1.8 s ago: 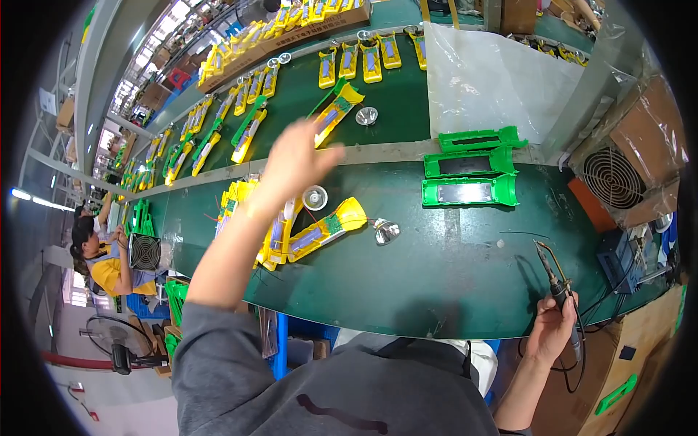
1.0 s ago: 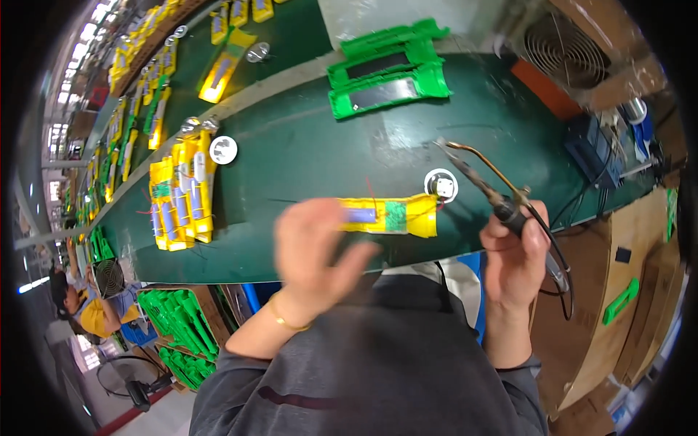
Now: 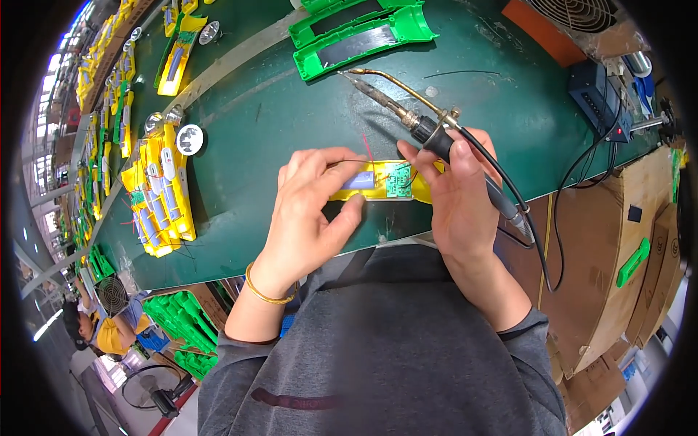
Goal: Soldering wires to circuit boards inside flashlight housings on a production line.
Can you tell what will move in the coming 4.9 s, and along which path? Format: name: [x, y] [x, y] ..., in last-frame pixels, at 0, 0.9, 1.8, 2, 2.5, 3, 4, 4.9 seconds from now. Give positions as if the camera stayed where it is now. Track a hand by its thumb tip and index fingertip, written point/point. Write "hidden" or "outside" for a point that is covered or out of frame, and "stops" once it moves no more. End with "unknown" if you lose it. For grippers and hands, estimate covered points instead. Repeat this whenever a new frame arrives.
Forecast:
soldering iron with solder feed tube: [435, 138] [497, 194] [466, 229] [472, 228] [481, 165] [473, 154] [513, 191] [491, 215]
yellow flashlight housing with battery and reflector: [374, 180] [382, 183] [385, 183] [386, 181] [387, 183] [389, 185] [391, 183] [400, 180]
left hand: [361, 199]/[362, 164] [380, 195]/[378, 191] [381, 193]/[380, 190] [379, 193]/[379, 189] [378, 197]/[380, 188] [357, 204]/[370, 192] [387, 200]/[385, 195] [385, 193]/[389, 190]
right hand: [455, 147]/[446, 137] [525, 208]/[510, 193] [477, 239]/[483, 231] [478, 236]/[485, 228] [505, 174]/[490, 160] [502, 161]/[482, 148] [525, 204]/[526, 188] [492, 226]/[497, 211]

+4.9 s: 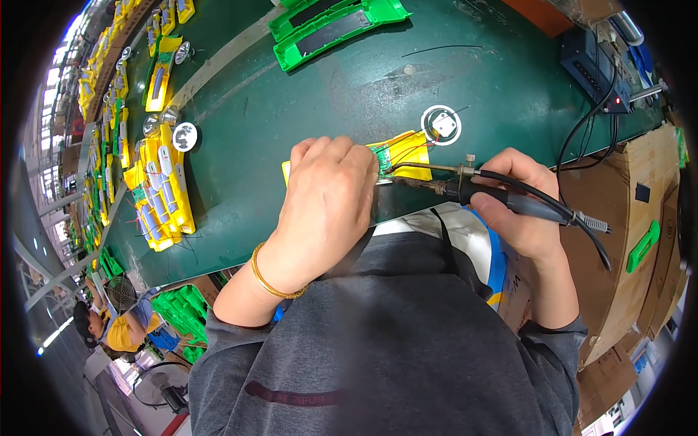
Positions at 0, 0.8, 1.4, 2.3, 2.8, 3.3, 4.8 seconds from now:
soldering iron with solder feed tube: [476, 192] [485, 184] [559, 157] [565, 135] [465, 101] [442, 131] [426, 132]
yellow flashlight housing with battery and reflector: [376, 160] [377, 161] [364, 170] stops
green flashlight cover with solar panel: [338, 31] [338, 31] [338, 31] [374, 117] [381, 126] [387, 128] [387, 128]
left hand: [363, 176]/[365, 171] [362, 176]/[369, 171] [364, 196]/[376, 186] [425, 131]/[429, 118] [328, 144]/[335, 133] [328, 146]/[328, 150] [331, 140]/[326, 148]
right hand: [478, 204]/[482, 187] [490, 188]/[494, 177] [577, 162]/[566, 151] [586, 149]/[569, 130] [482, 96]/[469, 96] [449, 131]/[457, 122] [435, 136]/[442, 128]

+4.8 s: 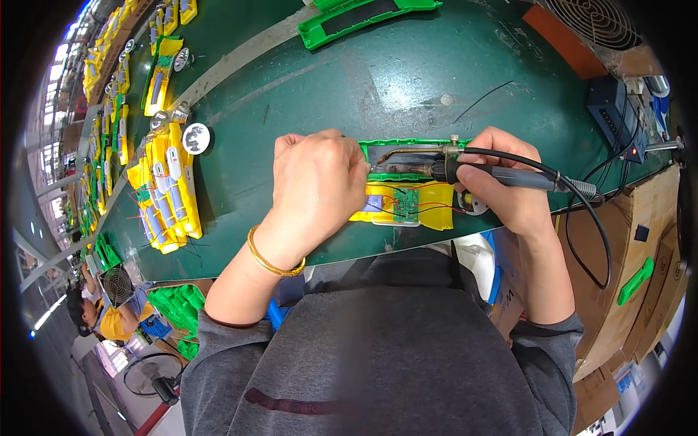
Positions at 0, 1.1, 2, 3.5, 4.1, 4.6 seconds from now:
soldering iron with solder feed tube: [453, 170] hidden [506, 166] [451, 174] [456, 175] [507, 168]

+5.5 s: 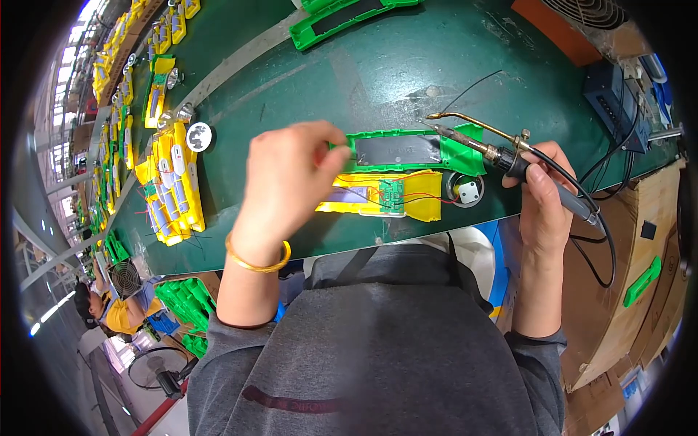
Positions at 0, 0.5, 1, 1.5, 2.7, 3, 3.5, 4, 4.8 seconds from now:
soldering iron with solder feed tube: [511, 163] [502, 142] [540, 153] [531, 162] [517, 153] [529, 151] [525, 150] [519, 148] [542, 150]
green flashlight cover with solar panel: [401, 150] [410, 146] [413, 140] [440, 136] stops
left hand: [336, 151]/[335, 148] [410, 177]/[411, 172] [421, 155]/[424, 152] [412, 157]/[411, 153] unknown
right hand: [530, 168]/[522, 158] [526, 149]/[510, 138] [563, 162]/[544, 147] [545, 164]/[541, 152] [526, 158]/[531, 147] [539, 153]/[539, 144] [538, 149]/[537, 143] [527, 149]/[532, 142] [556, 148]/[551, 141]

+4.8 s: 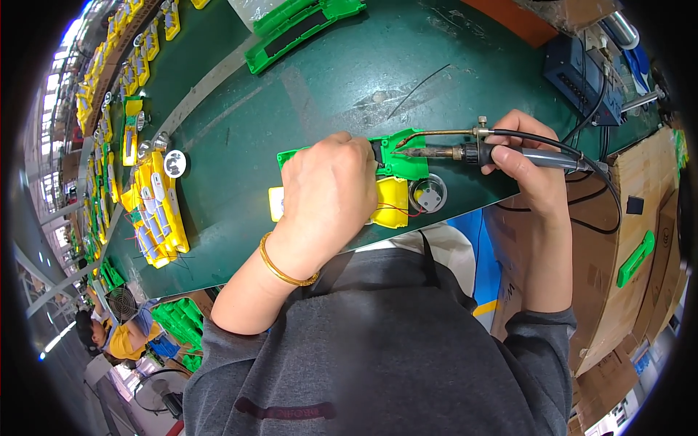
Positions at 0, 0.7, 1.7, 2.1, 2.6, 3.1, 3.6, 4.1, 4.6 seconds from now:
soldering iron with solder feed tube: [481, 155] [467, 156] [488, 133] [495, 125] [511, 128] [518, 127] [530, 135] [544, 141] [549, 155]
yellow flashlight housing with battery and reflector: [382, 202] [382, 202] [382, 202] [382, 202] [382, 202] [352, 202] [187, 64] [172, 76] [160, 86]
green flashlight cover with solar panel: [375, 154] [375, 154] [375, 154] [375, 154] [375, 154] [378, 174] [179, 51] [162, 67] [148, 82]
right hand: [495, 151]/[493, 143] [479, 153]/[482, 147] unknown

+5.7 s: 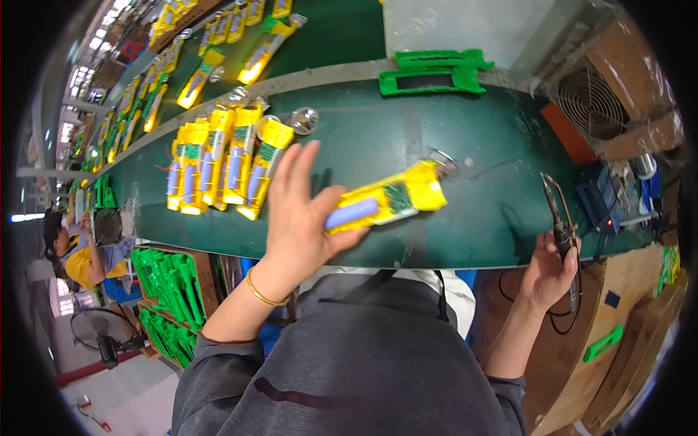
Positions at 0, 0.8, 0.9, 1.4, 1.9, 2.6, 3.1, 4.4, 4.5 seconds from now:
soldering iron with solder feed tube: [563, 237] [481, 204] [482, 203] [500, 275] [484, 277] [491, 277] [487, 275] [507, 273] [512, 271]
yellow flashlight housing with battery and reflector: [384, 202] [436, 221] [438, 220] [440, 221] [440, 220] [442, 220] [443, 221] stops
left hand: [351, 225]/[340, 194] [435, 231]/[438, 223] [432, 231]/[437, 226] [430, 229]/[433, 226] [430, 227]/[432, 223] [430, 231]/[433, 228] [433, 228]/[435, 223] stops
right hand: [574, 254]/[569, 239] [501, 212]/[492, 207] [502, 212]/[492, 206] [505, 288]/[510, 281] [486, 286]/[496, 280] [491, 287]/[502, 280] [487, 285]/[500, 279] [505, 283]/[513, 277] [519, 283]/[523, 272]

